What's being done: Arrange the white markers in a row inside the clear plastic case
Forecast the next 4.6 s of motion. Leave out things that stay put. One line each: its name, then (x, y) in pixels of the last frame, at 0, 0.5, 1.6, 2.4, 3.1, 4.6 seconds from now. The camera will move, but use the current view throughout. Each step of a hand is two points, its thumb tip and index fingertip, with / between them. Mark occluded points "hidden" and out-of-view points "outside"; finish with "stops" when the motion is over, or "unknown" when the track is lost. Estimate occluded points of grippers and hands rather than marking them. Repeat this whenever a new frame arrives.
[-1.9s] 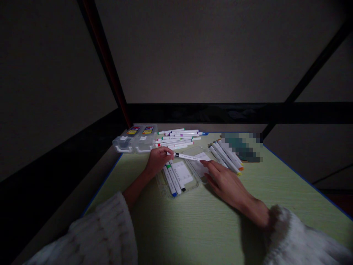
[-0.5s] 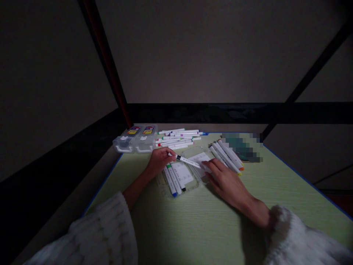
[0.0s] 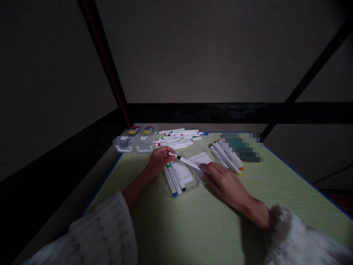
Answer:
white marker with black band: (188, 162) (186, 161) (184, 164) (182, 167) (180, 171) (180, 169)
left hand: (177, 157)/(175, 155) (176, 155)/(171, 149) (173, 154)/(173, 150) (171, 154)/(175, 154) (173, 157)/(175, 157) (170, 165)/(175, 160)
right hand: (208, 175)/(200, 169) (206, 178)/(198, 173) (200, 183)/(194, 179) (195, 184)/(190, 177) (189, 189)/(186, 185) (193, 191)/(185, 182)

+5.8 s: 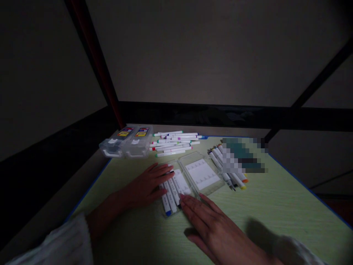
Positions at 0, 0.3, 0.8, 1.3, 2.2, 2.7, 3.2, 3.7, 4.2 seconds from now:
left hand: (167, 193)/(177, 175) (167, 192)/(177, 176) (168, 190)/(177, 176) (168, 192)/(176, 176) (169, 192)/(178, 181) (169, 192)/(178, 182) (169, 192)/(179, 184) (168, 191)/(176, 177) (163, 184)/(172, 176)
right hand: (187, 235)/(178, 205) (187, 241)/(178, 207) (186, 242)/(179, 206) (186, 240)/(180, 205) (185, 236)/(179, 205) (186, 233)/(176, 209) (187, 230)/(176, 209) stops

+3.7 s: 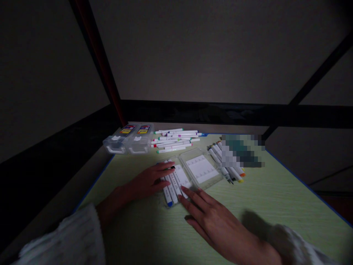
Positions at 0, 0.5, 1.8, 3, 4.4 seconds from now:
left hand: (169, 183)/(176, 171) (164, 177)/(173, 170) (163, 171)/(165, 175) (164, 162)/(166, 158) (158, 157)/(161, 155)

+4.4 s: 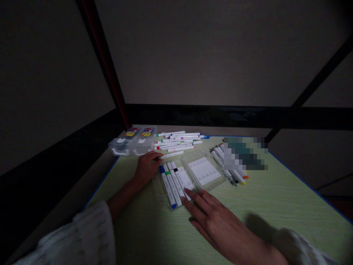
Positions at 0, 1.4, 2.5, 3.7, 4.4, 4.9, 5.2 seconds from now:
white marker with green end: (170, 155) (188, 162) (203, 176) (189, 178) (188, 179) stops
left hand: (162, 159)/(164, 157) (176, 170)/(171, 166) (189, 186)/(182, 180) (194, 204)/(187, 194) (191, 193)/(185, 186) (184, 181)/(179, 166) (184, 180)/(175, 155)
right hand: (191, 218)/(180, 200) (195, 216)/(185, 187) (197, 212)/(195, 179) (195, 213)/(185, 184) (197, 208)/(184, 187) (198, 210)/(184, 191) (198, 210)/(183, 191)

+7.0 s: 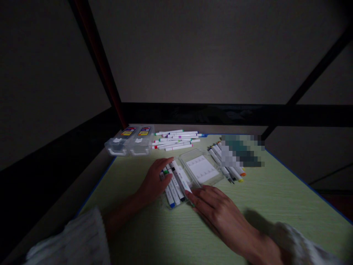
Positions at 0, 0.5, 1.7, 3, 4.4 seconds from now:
left hand: (169, 175)/(174, 159) (170, 175)/(176, 164) (168, 174)/(175, 169) (171, 176)/(179, 168) (173, 179)/(182, 169)
right hand: (196, 207)/(185, 194) (196, 206)/(185, 198) (195, 212)/(184, 203) (194, 206)/(185, 197) (195, 202)/(188, 202)

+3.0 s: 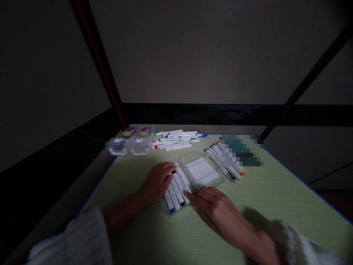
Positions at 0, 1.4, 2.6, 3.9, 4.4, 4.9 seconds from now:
right hand: (194, 205)/(185, 196) (195, 201)/(189, 201) (196, 204)/(191, 207) (196, 203)/(191, 204) (196, 202)/(191, 203) (194, 205)/(190, 207)

